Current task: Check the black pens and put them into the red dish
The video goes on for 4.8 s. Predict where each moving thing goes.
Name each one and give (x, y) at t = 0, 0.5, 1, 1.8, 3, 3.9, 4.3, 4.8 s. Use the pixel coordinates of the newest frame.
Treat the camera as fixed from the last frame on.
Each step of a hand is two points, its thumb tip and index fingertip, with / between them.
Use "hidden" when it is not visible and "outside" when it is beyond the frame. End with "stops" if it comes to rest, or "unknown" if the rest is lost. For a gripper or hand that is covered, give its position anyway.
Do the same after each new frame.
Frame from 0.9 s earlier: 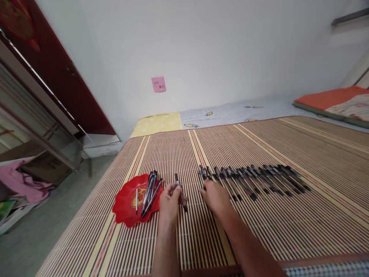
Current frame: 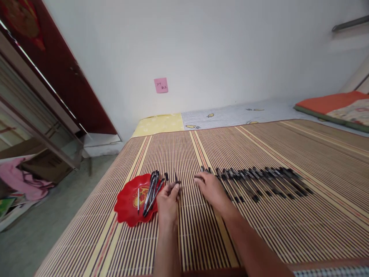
black pen barrel: (171, 189) (176, 189) (190, 190) (187, 192) (186, 192) (190, 198) (192, 198) (197, 197)
thin black pen refill with tip: (198, 181) (194, 176) (203, 181) (201, 182) (206, 178) (213, 181) (221, 165) (221, 166)
left hand: (182, 184)/(180, 184) (187, 186)/(186, 184) (201, 192)/(200, 189) (200, 192)/(198, 190) (184, 182)/(189, 180) (189, 183)/(191, 186) (196, 185)/(197, 188) (204, 190)/(206, 189)
right hand: (194, 180)/(192, 181) (195, 178)/(193, 176) (205, 173)/(205, 171) (203, 175)/(202, 173) (215, 165)/(215, 166) (214, 165)/(215, 167) (229, 156)/(230, 159) (231, 154)/(233, 156)

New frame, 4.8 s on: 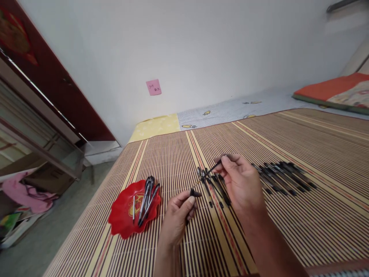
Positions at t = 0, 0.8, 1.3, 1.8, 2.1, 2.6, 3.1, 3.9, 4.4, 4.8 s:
black pen barrel: (189, 205) (188, 204) (187, 209) (184, 209) (184, 209) (185, 208) (187, 199) (187, 198) (181, 195) (166, 189)
thin black pen refill with tip: (211, 170) (213, 175) (191, 192) (187, 190) hidden hidden hidden hidden hidden hidden
left hand: (196, 196)/(200, 194) (199, 201)/(202, 196) (192, 200)/(199, 201) (189, 197)/(196, 198) (190, 197)/(196, 200) (191, 195)/(196, 198) (191, 192)/(196, 188) (189, 191)/(191, 202) (189, 192)/(189, 188) (169, 188)/(168, 188)
right hand: (221, 157)/(223, 158) (222, 157)/(223, 156) (192, 187)/(189, 186) (188, 187)/(185, 182) (188, 190)/(188, 185) (187, 187)/(184, 184) (189, 180)/(192, 184) (188, 175)/(189, 183) (183, 176)/(190, 188) (223, 158)/(222, 161)

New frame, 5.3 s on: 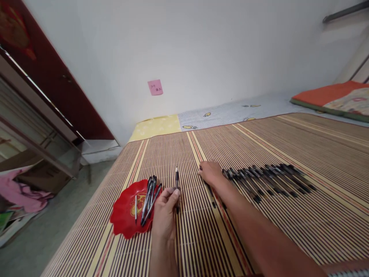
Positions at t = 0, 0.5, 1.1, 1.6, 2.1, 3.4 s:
black pen barrel: (178, 191) (183, 195) (194, 197) (191, 196) (143, 199) (143, 196)
black pen cap: (201, 168) (200, 170) (202, 173) (196, 176) (143, 184) (145, 184)
left hand: (180, 189)/(176, 192) (186, 193)/(184, 195) (198, 197)/(195, 196) (193, 196)/(192, 195) (142, 201)/(143, 199) (142, 197)/(145, 186)
right hand: (200, 171)/(200, 169) (200, 168)/(199, 166) (203, 172)/(203, 169) (200, 180)/(198, 177) (198, 194)/(198, 195) (203, 190)/(202, 192)

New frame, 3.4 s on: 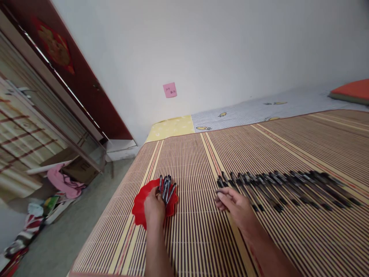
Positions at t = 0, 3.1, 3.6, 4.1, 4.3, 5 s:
right hand: (217, 192)/(216, 194) outside unknown

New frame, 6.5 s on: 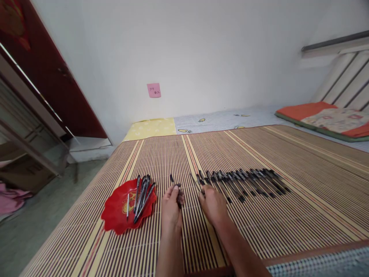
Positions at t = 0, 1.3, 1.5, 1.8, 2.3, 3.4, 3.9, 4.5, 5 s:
black pen barrel: (175, 191) (162, 190) (162, 190) (164, 189) (167, 189) (177, 192) (185, 192) (195, 195) (196, 194)
thin black pen refill with tip: (197, 185) (175, 197) (176, 197) (177, 197) (180, 197) (192, 182) (199, 186) (224, 167) (224, 169)
left hand: (181, 185)/(178, 187) (168, 183)/(166, 185) (169, 182)/(167, 186) (175, 183)/(169, 185) (177, 185)/(173, 184) (191, 190)/(186, 189) (198, 194)/(194, 194) (195, 186)/(204, 194) (199, 189)/(206, 194)
right hand: (202, 192)/(202, 191) (183, 210)/(184, 216) (184, 210)/(186, 215) (183, 210)/(181, 210) (184, 209)/(182, 209) (195, 175)/(191, 172) (199, 178)/(196, 178) (241, 157)/(240, 159) (237, 159)/(236, 159)

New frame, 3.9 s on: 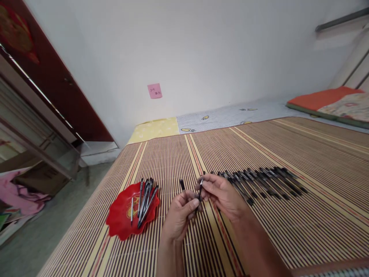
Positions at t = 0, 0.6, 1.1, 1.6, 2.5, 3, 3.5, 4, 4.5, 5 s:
black pen barrel: (186, 197) (197, 200) (198, 200) (198, 200) (196, 200) (199, 202) (199, 202) (198, 200) stops
thin black pen refill with tip: (200, 192) (226, 171) (225, 174) (226, 174) (227, 177) (211, 184) (207, 190) (206, 186) (206, 183) hidden
left hand: (200, 200)/(197, 199) (198, 191)/(207, 199) (201, 193)/(209, 198) (202, 194)/(210, 196) (203, 197)/(209, 192) (203, 195)/(206, 200) (204, 195)/(204, 200) (204, 193)/(201, 199) (204, 192)/(201, 199) (204, 193)/(206, 199)
right hand: (201, 183)/(198, 182) (246, 159)/(245, 161) (242, 161)/(241, 161) (243, 161)/(243, 161) (244, 162)/(243, 161) (215, 177)/(211, 174) (207, 185)/(210, 185) (205, 183)/(207, 180) (207, 177)/(205, 180) (205, 179)/(209, 182)

